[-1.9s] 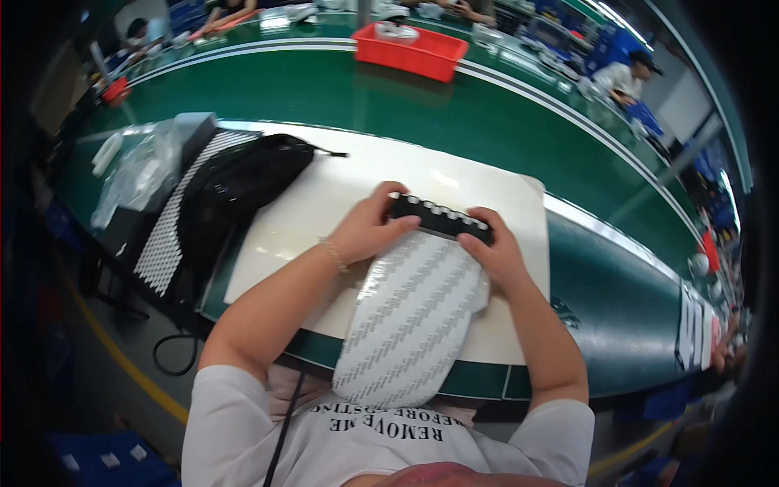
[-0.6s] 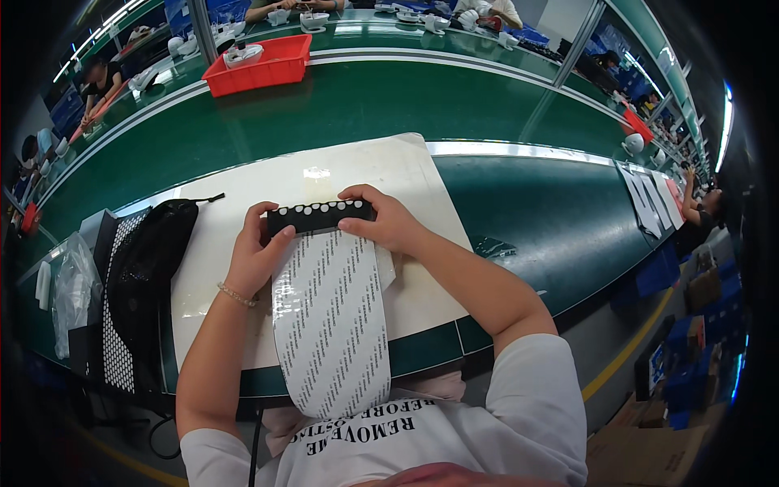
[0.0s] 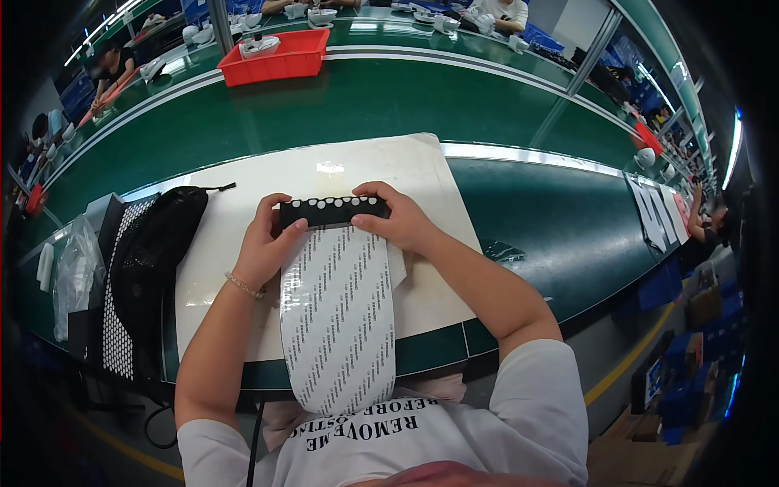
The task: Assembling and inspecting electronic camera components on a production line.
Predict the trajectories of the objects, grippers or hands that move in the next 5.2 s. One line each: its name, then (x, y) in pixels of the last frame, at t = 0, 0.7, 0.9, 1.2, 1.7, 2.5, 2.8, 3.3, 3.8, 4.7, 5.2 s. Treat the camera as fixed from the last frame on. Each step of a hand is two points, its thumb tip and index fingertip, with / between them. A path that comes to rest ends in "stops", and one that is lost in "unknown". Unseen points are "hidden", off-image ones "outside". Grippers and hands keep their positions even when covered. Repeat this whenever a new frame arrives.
black-and-white adhesive dot sheet with printed backing: (337, 303) (336, 304) (337, 304) (335, 304) (334, 303) (317, 271) (317, 274) (315, 268) (334, 303) (321, 302) (318, 293)

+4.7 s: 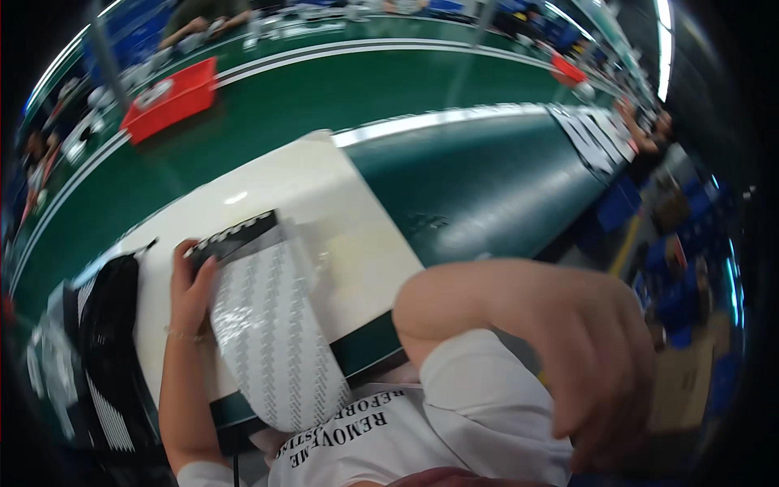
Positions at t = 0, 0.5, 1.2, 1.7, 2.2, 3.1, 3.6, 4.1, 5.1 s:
right hand: (599, 418)/(596, 448) (617, 440)/(578, 461) (570, 468)/(550, 468) (550, 467)/(507, 460) (578, 482)/(485, 467) outside/(453, 469) outside/(460, 466) outside/(447, 435) (526, 473)/(475, 425)

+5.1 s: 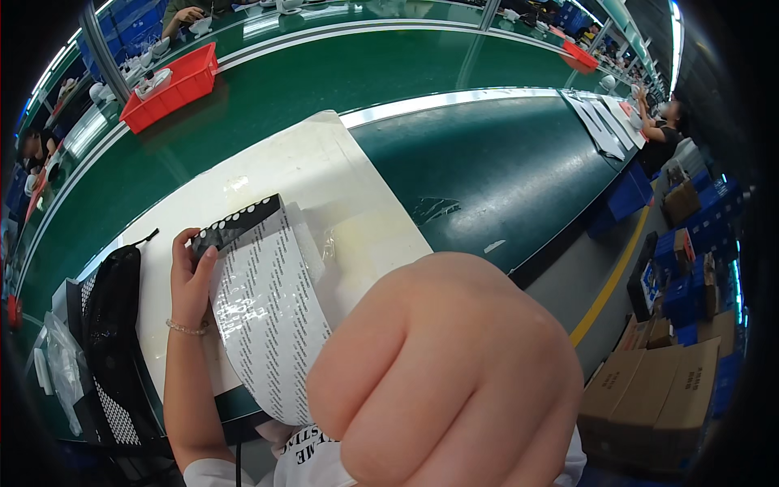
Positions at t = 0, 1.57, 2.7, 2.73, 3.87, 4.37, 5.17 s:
right hand: outside/(485, 445) outside/(466, 467) outside/(443, 463) outside/(442, 464) (552, 472)/(476, 443) (475, 442)/(453, 431) (447, 441)/(437, 443)

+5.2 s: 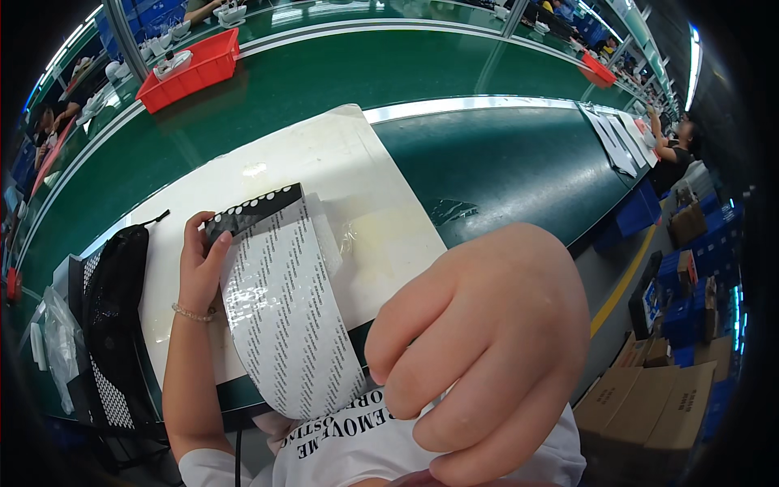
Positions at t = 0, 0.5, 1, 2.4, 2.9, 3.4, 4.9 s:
right hand: (467, 439)/(457, 441) (458, 443)/(453, 439) (453, 448)/(450, 438) (459, 460)/(463, 425) (457, 462)/(455, 439) (465, 437)/(450, 439) (508, 467)/(505, 444)

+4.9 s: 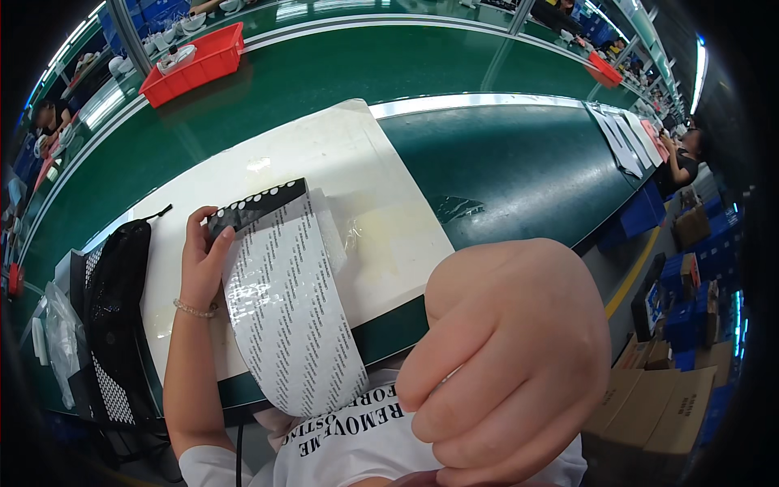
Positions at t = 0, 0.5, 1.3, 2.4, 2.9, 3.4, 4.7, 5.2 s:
right hand: (516, 477)/(514, 453) (516, 482)/(508, 460) (513, 485)/(508, 459) outside/(513, 459) outside/(504, 460) outside/(505, 465) outside/(494, 470) (512, 477)/(502, 451)

